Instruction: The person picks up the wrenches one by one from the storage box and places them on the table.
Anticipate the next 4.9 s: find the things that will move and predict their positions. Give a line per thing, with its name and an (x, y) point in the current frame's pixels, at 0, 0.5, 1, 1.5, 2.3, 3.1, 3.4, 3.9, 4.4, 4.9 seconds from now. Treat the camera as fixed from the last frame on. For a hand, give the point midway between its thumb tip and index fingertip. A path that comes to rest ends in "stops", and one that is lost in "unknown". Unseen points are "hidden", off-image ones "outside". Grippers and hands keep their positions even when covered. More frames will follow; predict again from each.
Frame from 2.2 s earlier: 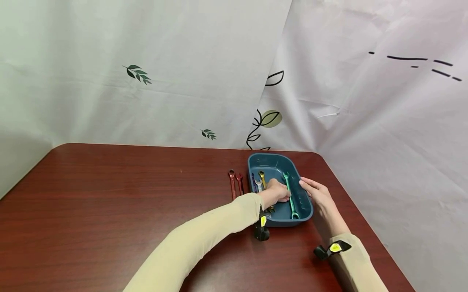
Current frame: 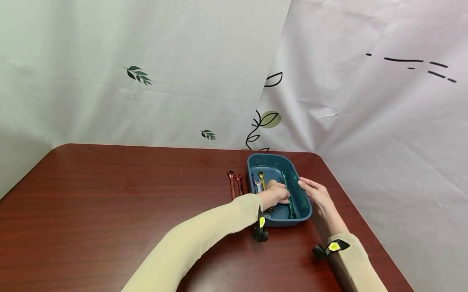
green wrench: (288, 195) (289, 193) (285, 190) (281, 188) (279, 187) (271, 185) (268, 183) (259, 182) (250, 184) (239, 188)
left hand: (287, 193) (288, 190) (283, 186) (279, 183) (277, 182) (269, 180) (266, 179) (256, 176) (245, 178) (235, 184)

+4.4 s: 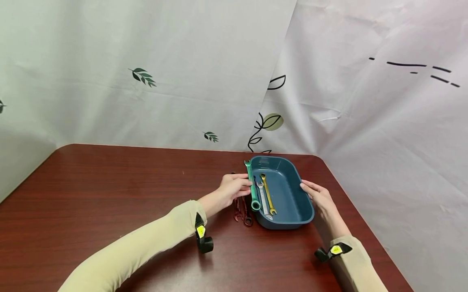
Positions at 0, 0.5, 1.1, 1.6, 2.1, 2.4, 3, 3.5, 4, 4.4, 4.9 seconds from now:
green wrench: (252, 186) (241, 190) (234, 191) (228, 194) (228, 196) (228, 197) stops
left hand: (248, 180) (237, 186) (229, 188) (223, 192) stops

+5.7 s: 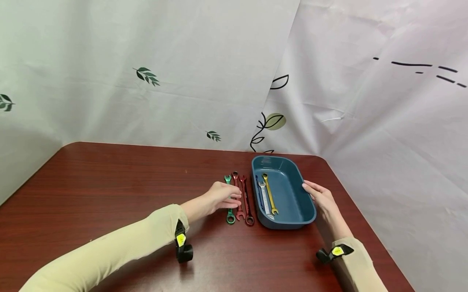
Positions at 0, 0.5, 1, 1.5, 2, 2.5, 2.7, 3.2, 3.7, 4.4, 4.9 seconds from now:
left hand: (237, 193) (249, 191) (260, 186) (263, 186) (264, 181) (269, 178) (269, 176) (271, 175) (274, 179) (274, 180) (274, 183)

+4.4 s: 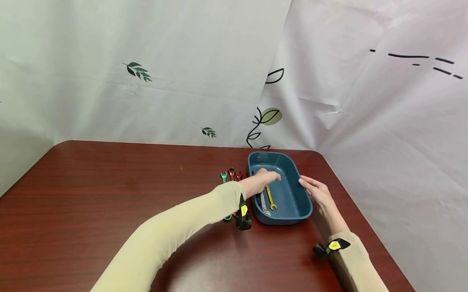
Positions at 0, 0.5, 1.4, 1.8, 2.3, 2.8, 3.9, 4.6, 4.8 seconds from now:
yellow wrench: (268, 190) (270, 190) (279, 193) (283, 194) (287, 194) (289, 193) (289, 192) (289, 196) (288, 196)
left hand: (272, 176) (272, 178) (278, 183) (283, 181) (286, 180) stops

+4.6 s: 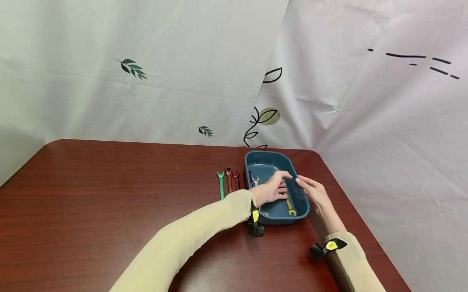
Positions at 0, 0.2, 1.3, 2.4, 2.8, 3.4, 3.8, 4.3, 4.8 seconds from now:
left hand: (286, 181) (285, 181) (283, 182) (284, 187) (285, 189) (286, 190) (286, 190) stops

